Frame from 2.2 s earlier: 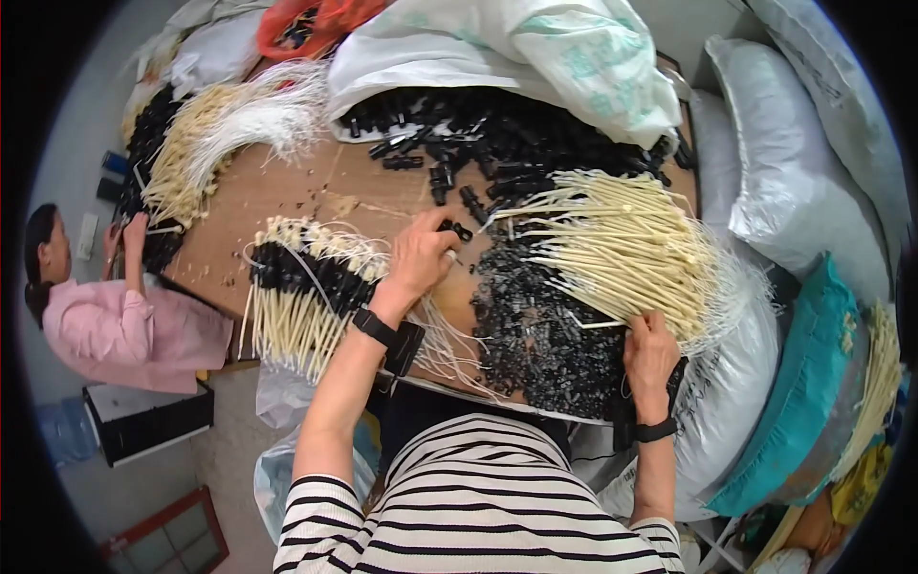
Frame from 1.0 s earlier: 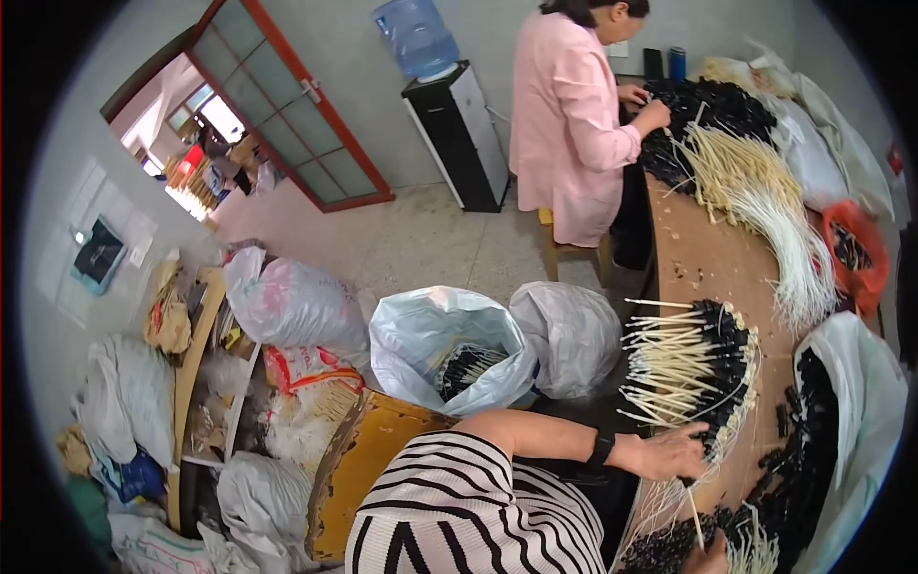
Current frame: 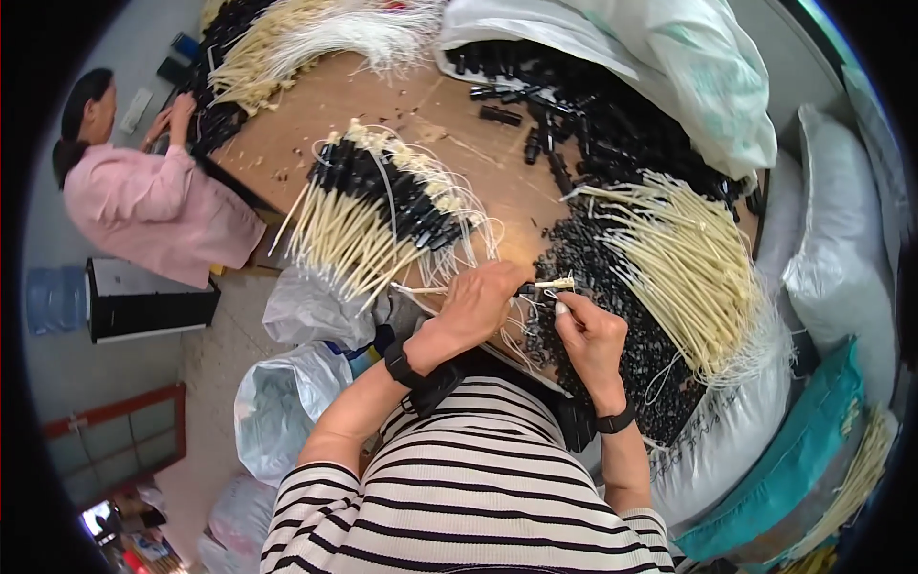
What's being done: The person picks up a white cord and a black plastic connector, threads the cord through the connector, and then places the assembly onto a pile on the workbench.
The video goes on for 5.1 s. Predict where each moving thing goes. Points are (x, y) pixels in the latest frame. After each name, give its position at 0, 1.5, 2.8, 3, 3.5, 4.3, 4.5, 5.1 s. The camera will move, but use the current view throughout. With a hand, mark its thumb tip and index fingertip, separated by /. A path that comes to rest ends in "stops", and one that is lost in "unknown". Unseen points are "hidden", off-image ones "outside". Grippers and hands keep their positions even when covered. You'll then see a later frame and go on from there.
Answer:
black plastic connector: (525, 288) (573, 311) (468, 232) (445, 216) hidden hidden hidden hidden
cream-sleeved white cord: (542, 286) (537, 316) (436, 302) (460, 198) hidden hidden hidden hidden
black plastic connector: (561, 174) (561, 174) (561, 174) (561, 174) (563, 186) (534, 251) (549, 293) (536, 268)
cream-sleeved white cord: hidden hidden hidden hidden hidden (579, 293) (570, 315) (565, 255)
left hand: (503, 292)/(527, 275) (550, 260)/(557, 254) (525, 306)/(537, 294) (428, 219)/(436, 203) (534, 191)/(553, 169) (523, 253)/(547, 239) (531, 280)/(559, 282) (541, 283)/(541, 272)
right hand: (563, 308)/(561, 295) (593, 310)/(589, 307) (554, 312)/(558, 295) (588, 277)/(591, 264) (626, 308)/(631, 298) (597, 320)/(595, 299) (582, 335)/(582, 305) (584, 331)/(586, 316)

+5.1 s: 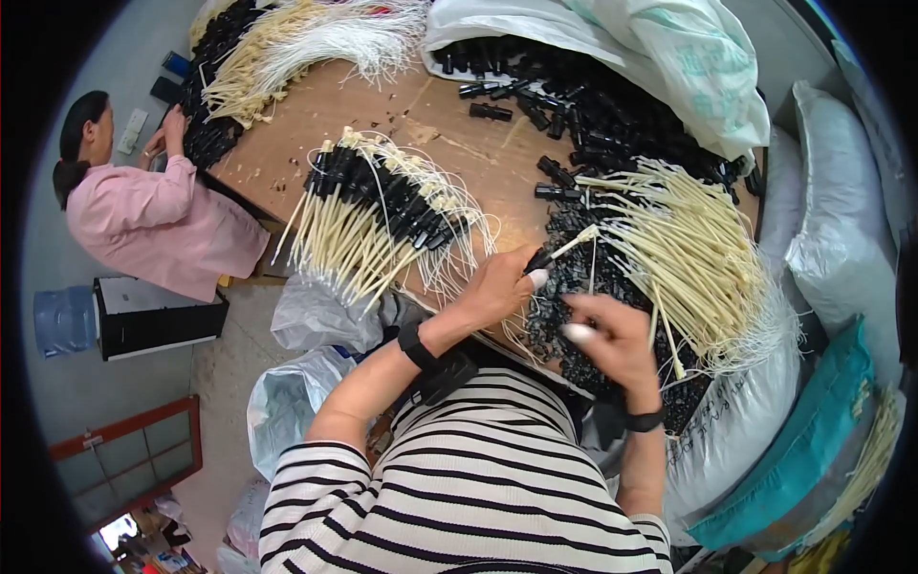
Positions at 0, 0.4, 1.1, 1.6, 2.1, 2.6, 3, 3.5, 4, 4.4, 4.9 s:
black plastic connector: (538, 261) (542, 275) (560, 290) (558, 309) (556, 313) (550, 335) (573, 338) (599, 341) (560, 323) (557, 319) (553, 314)
cream-sleeved white cord: (565, 247) (573, 266) (594, 282) (585, 306) (582, 310) (475, 301) (612, 339) (563, 336) (524, 315) (609, 316) (605, 322)
left hand: (542, 275)/(542, 264) (534, 287)/(548, 270) (550, 302)/(564, 279) (532, 309)/(557, 293) (529, 314)/(558, 298) (533, 325)/(566, 306) (542, 324)/(554, 321) (462, 274)/(478, 255) (513, 273)/(519, 263) (549, 309)/(564, 300) (543, 301)/(547, 295)
right hand: (585, 322)/(587, 307) (578, 306)/(576, 294) (575, 316)/(574, 304) (578, 322)/(576, 310) (574, 330)/(574, 317) (571, 330)/(570, 319) (566, 335)/(563, 323) (612, 337)/(606, 334) (574, 317)/(569, 317) (562, 305)/(562, 302) (559, 314)/(559, 304)

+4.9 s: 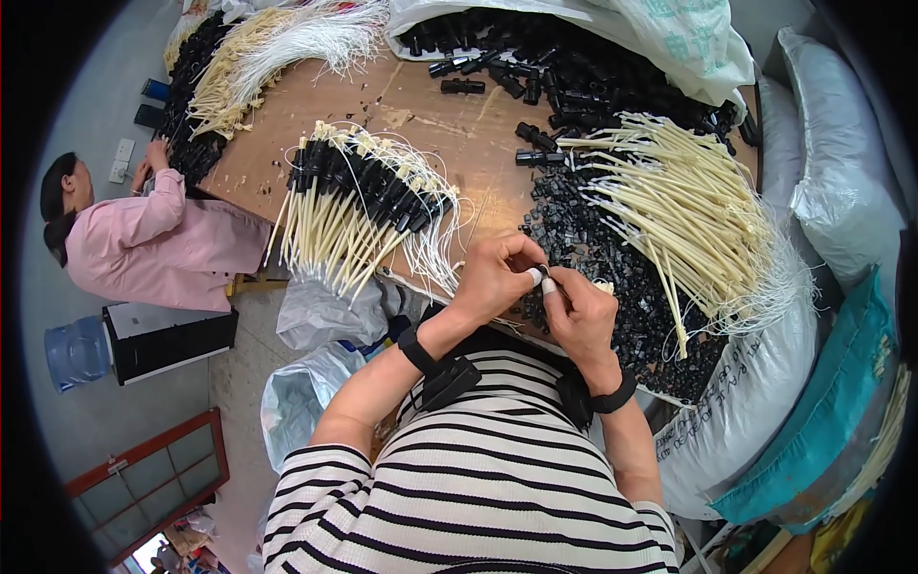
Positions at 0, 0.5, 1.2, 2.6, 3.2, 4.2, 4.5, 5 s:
black plastic connector: (546, 284) (539, 278) (424, 206) hidden hidden hidden hidden hidden
cream-sleeved white cord: (602, 287) (579, 270) (443, 198) hidden hidden hidden hidden hidden
black plastic connector: (539, 158) (539, 158) (539, 158) (510, 218) (519, 241) hidden hidden (550, 295)
cream-sleeved white cord: hidden hidden hidden (567, 252) (549, 230) (542, 283) (602, 287) (514, 300)
left hand: (534, 271)/(538, 264) (529, 292)/(548, 270) (429, 214)/(426, 193) (503, 230)/(524, 208) (532, 262)/(539, 246) (513, 284)/(547, 259) (528, 284)/(542, 270) (510, 230)/(526, 215)
right hand: (551, 283)/(551, 272) (570, 291)/(560, 274) (552, 306)/(549, 274) (606, 291)/(602, 270) (618, 288)/(629, 295) (557, 289)/(554, 273) (549, 292)/(549, 281) (570, 287)/(567, 286)

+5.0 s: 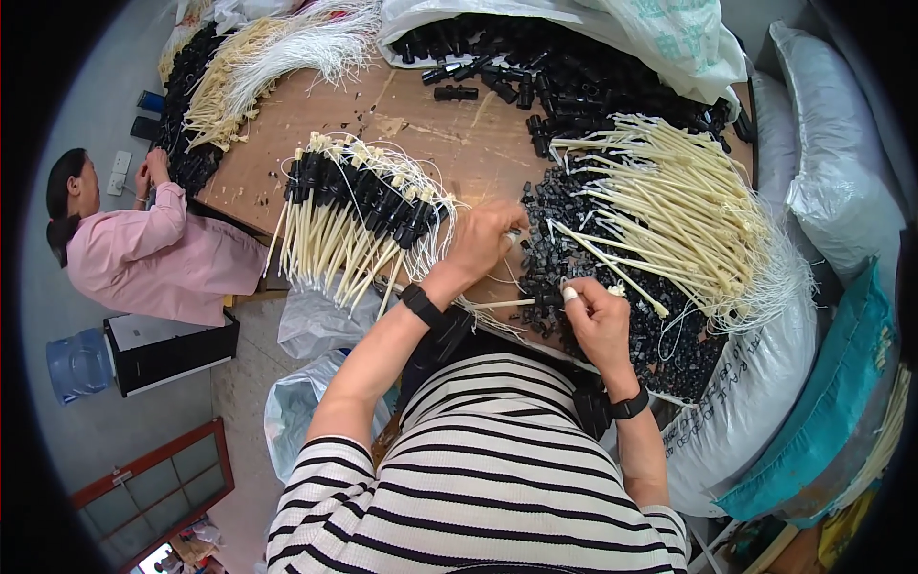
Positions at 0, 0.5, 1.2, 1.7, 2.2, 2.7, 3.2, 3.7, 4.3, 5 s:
black plastic connector: (549, 297) (549, 291) (549, 281) (532, 279) hidden hidden hidden hidden hidden hidden
cream-sleeved white cord: (514, 303) (459, 282) (576, 280) (559, 278) hidden hidden hidden hidden hidden hidden
black plastic connector: (538, 135) (538, 135) (538, 135) (538, 135) (538, 135) (525, 190) (512, 206) (543, 259) (534, 244) (542, 272)
cream-sleeved white cord: (610, 265) (610, 265) (610, 265) (610, 265) (597, 250) (593, 218) (568, 244) (590, 282) (563, 226) (554, 268)
left hand: (507, 233)/(523, 218) (545, 268)/(567, 232) (537, 289)/(559, 263) (511, 280)/(521, 256) (532, 182)/(542, 151) (513, 196)/(521, 173) (508, 226)/(533, 204) (528, 252)/(551, 244) (539, 265)/(546, 249) (514, 279)/(545, 255)
right hand: (568, 288)/(565, 288) (556, 275)/(549, 278) (577, 289)/(572, 270) (559, 282)/(562, 267) (620, 282)/(625, 272) (629, 275)/(628, 255) (615, 288)/(613, 268) (610, 294)/(608, 261) (551, 293)/(552, 274) (558, 285)/(555, 268)

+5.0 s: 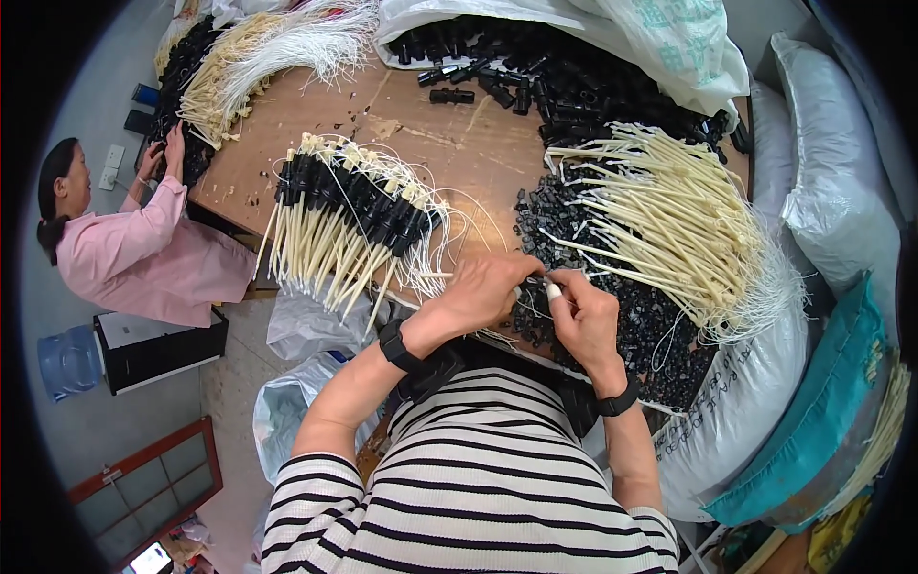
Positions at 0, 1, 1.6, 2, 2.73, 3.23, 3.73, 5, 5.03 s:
black plastic connector: (534, 283) (549, 298) (553, 293) (556, 289) (543, 294) (385, 204) hidden hidden hidden
cream-sleeved white cord: (546, 280) (509, 290) (610, 295) (577, 291) (573, 303) (383, 288) hidden hidden hidden
cream-sleeved white cord: hidden hidden hidden hidden hidden hidden (607, 264) (580, 249) (581, 249)
left hand: (505, 289)/(537, 265) (510, 192)/(523, 178) (549, 275)/(559, 260) (542, 287)/(564, 264) (535, 301)/(546, 286) (394, 212)/(384, 186) (540, 151)/(558, 132) (510, 216)/(517, 191) (511, 217)/(518, 191)
right hand: (549, 295)/(547, 279) (569, 291)/(565, 285) (566, 282)/(566, 274) (576, 289)/(571, 275) (563, 302)/(562, 288) (568, 289)/(571, 270) (662, 294)/(669, 280) (613, 305)/(610, 299) (613, 306)/(610, 300)

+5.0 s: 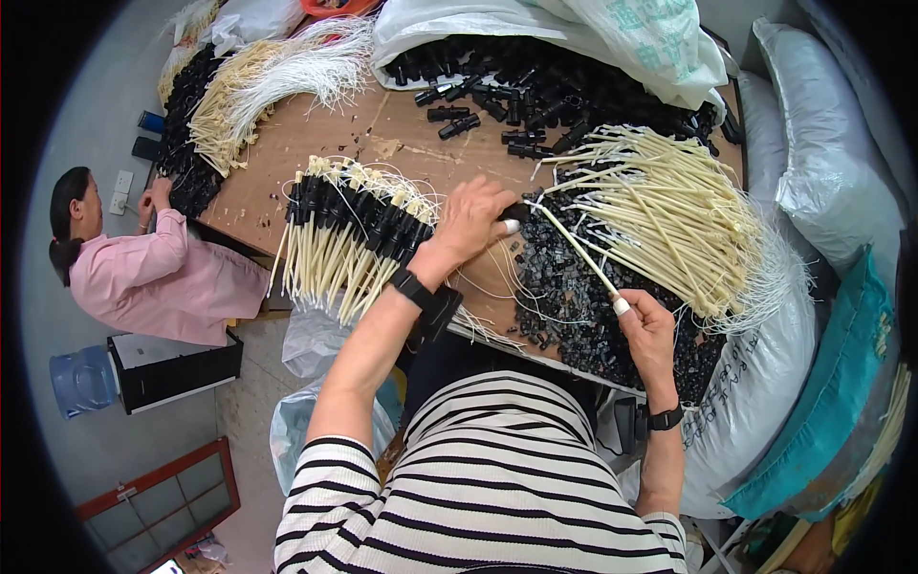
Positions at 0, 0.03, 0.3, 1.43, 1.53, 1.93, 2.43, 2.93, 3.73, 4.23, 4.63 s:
black plastic connector: (514, 212) (516, 210) (526, 227) (517, 248) (516, 250) (528, 260) (533, 284) (539, 294) (547, 310) hidden hidden
cream-sleeved white cord: (579, 251) (581, 252) (578, 273) (579, 295) (534, 241) (552, 244) (555, 276) (449, 279) (508, 307) (465, 281) hidden
left hand: (510, 225)/(515, 201) (511, 225)/(515, 201) (514, 240)/(536, 218) (556, 294)/(571, 281) (529, 267)/(533, 255) (533, 278)/(540, 262) (513, 285)/(537, 267) (528, 292)/(541, 278) (505, 254)/(517, 238) (548, 293)/(566, 281) (532, 284)/(540, 271)
right hand: (615, 303)/(613, 298) (616, 304)/(612, 298) (619, 315)/(616, 308) (597, 300)/(604, 300) (631, 311)/(633, 316) (549, 303)/(554, 282) (560, 293)/(554, 280) (551, 304)/(546, 286) (567, 297)/(562, 300) (565, 290)/(560, 280) (557, 299)/(559, 285)

